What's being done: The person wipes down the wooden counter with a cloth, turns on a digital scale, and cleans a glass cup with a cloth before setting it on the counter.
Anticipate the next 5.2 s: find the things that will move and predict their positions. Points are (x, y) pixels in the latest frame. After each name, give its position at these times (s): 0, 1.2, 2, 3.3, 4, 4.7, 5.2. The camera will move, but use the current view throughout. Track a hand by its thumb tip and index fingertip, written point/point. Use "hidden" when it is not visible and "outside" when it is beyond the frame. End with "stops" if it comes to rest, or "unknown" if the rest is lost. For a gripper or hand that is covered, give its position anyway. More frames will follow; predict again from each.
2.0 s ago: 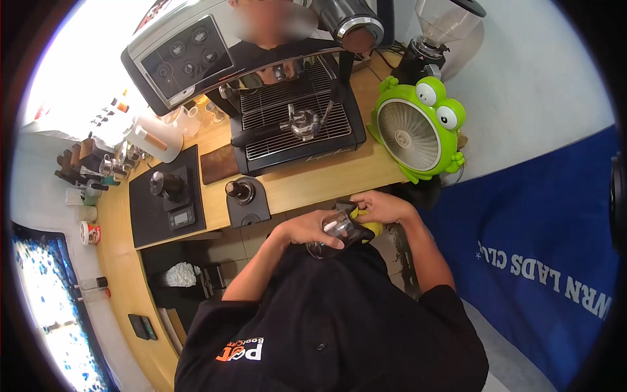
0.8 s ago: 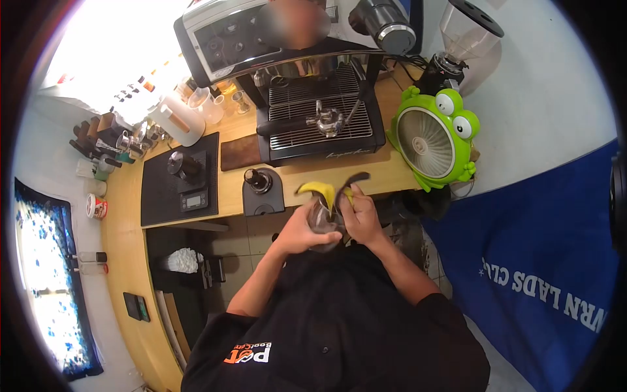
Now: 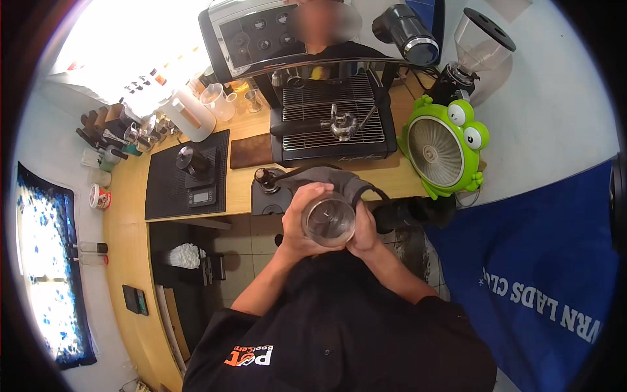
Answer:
clear glass cup: (328, 220) (302, 193) (333, 210) (332, 201) (341, 208) (310, 186) (306, 184)
gray and yellow cloth: (328, 183) (340, 197) (343, 171) (342, 180) (349, 181) (358, 191) (344, 194)
left hand: (350, 232)/(321, 187) (340, 208)/(296, 168) (348, 223)/(341, 183) (353, 214)/(341, 179) (355, 224)/(338, 174) (303, 195)/(308, 153) (312, 199)/(314, 156)
right hand: (354, 193)/(334, 184) (342, 198)/(339, 204) (348, 185)/(332, 180) (356, 180)/(339, 154) (346, 209)/(342, 188) (356, 191)/(354, 180) (330, 218)/(345, 177)

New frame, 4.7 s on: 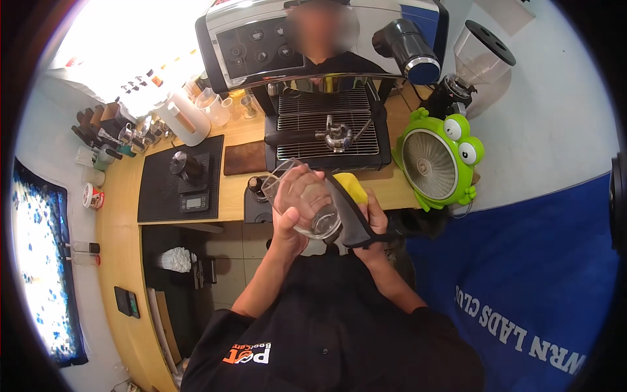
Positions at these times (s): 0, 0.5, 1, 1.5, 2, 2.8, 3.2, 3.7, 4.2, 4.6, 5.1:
clear glass cup: (304, 201) (300, 198) (305, 196) (324, 213) (327, 208) (321, 199) (313, 200) (322, 211) (319, 195) (325, 204) (334, 207)
gray and yellow cloth: (351, 206) (337, 209) (324, 210) (356, 208) (354, 209) (340, 204) (332, 210) (346, 197) (331, 210) (341, 196) (353, 185)
left hand: (297, 212)/(303, 166) (306, 215)/(308, 170) (296, 198)/(304, 177) (318, 212)/(327, 186) (322, 202)/(329, 184) (319, 193)/(326, 177) (305, 193)/(319, 182) (309, 192)/(324, 179) (311, 190)/(325, 178) (319, 197)/(327, 180) (328, 194)/(333, 180)
right hand: (349, 206)/(348, 195) (322, 232)/(338, 192) (311, 233)/(332, 191) (342, 189)/(335, 162) (336, 197)/(337, 171) (335, 196)/(347, 161) (326, 206)/(341, 165) (349, 195)/(347, 170) (329, 207)/(347, 169) (348, 183)/(350, 160) (362, 174)/(352, 157)

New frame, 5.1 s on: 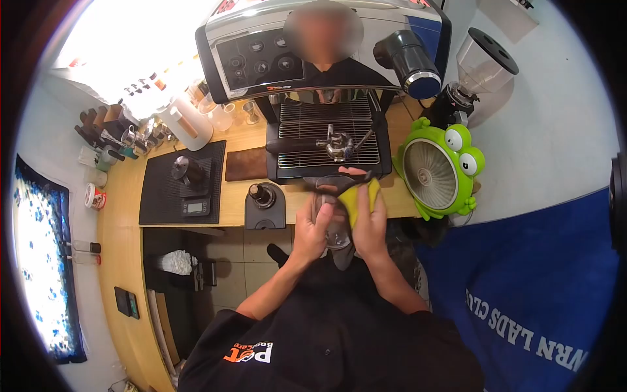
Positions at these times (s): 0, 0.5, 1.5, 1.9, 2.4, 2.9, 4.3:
clear glass cup: (333, 218) (335, 211) (325, 226) (303, 215) (298, 224) (309, 230) (318, 221)
gray and yellow cloth: (353, 196) (358, 189) (350, 204) (314, 231) (312, 229) (330, 214) (336, 194)
left hand: (327, 205)/(333, 191) (315, 196)/(335, 186) (317, 213)/(323, 201) (291, 216)/(317, 210) (284, 214)/(307, 206) (292, 214)/(309, 200) (291, 196)/(319, 191)
right hand: (362, 186)/(352, 169) (362, 179)/(361, 163) (355, 193)/(337, 183) (305, 235)/(331, 193) (308, 237)/(327, 200) (335, 209)/(323, 186) (347, 187)/(329, 167)

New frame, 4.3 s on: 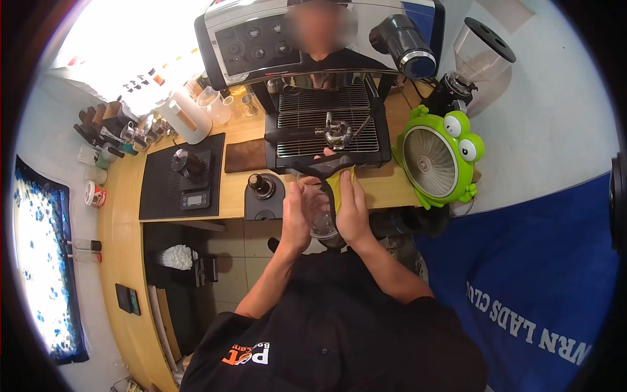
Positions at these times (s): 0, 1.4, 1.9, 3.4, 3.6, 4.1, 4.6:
clear glass cup: (317, 207) (259, 167) (222, 163) (287, 189) (301, 205) (309, 199) (343, 224)
gray and yellow cloth: (335, 178) (267, 154) (224, 154) (294, 177) (323, 184) (324, 183) (322, 197)
left hand: (289, 182)/(318, 178) (235, 181)/(273, 153) (191, 184)/(231, 151) (280, 197)/(293, 174) (291, 202)/(302, 177) (301, 205)/(316, 177) (356, 249)/(339, 194)
right hand: (345, 171)/(328, 152) (267, 181)/(264, 141) (233, 169)/(229, 129) (304, 198)/(311, 162) (326, 200)/(328, 171) (347, 200)/(338, 172) (360, 203)/(339, 201)

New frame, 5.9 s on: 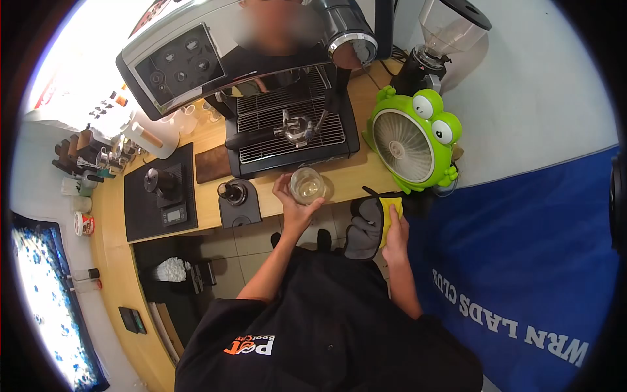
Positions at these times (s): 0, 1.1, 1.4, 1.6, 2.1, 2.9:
gray and yellow cloth: (373, 225) (378, 240) (379, 239) (371, 237) (354, 230) (361, 210)
left hand: (324, 198)/(284, 174) (358, 232)/(359, 220) (364, 232)/(363, 224) (363, 229)/(361, 219) (358, 220)/(354, 209) (352, 199)/(353, 196)
right hand: (393, 207)/(384, 203) (386, 226)/(381, 226) (380, 229)/(377, 224) (367, 227)/(366, 215) (360, 220)/(359, 217) (363, 197)/(366, 196)

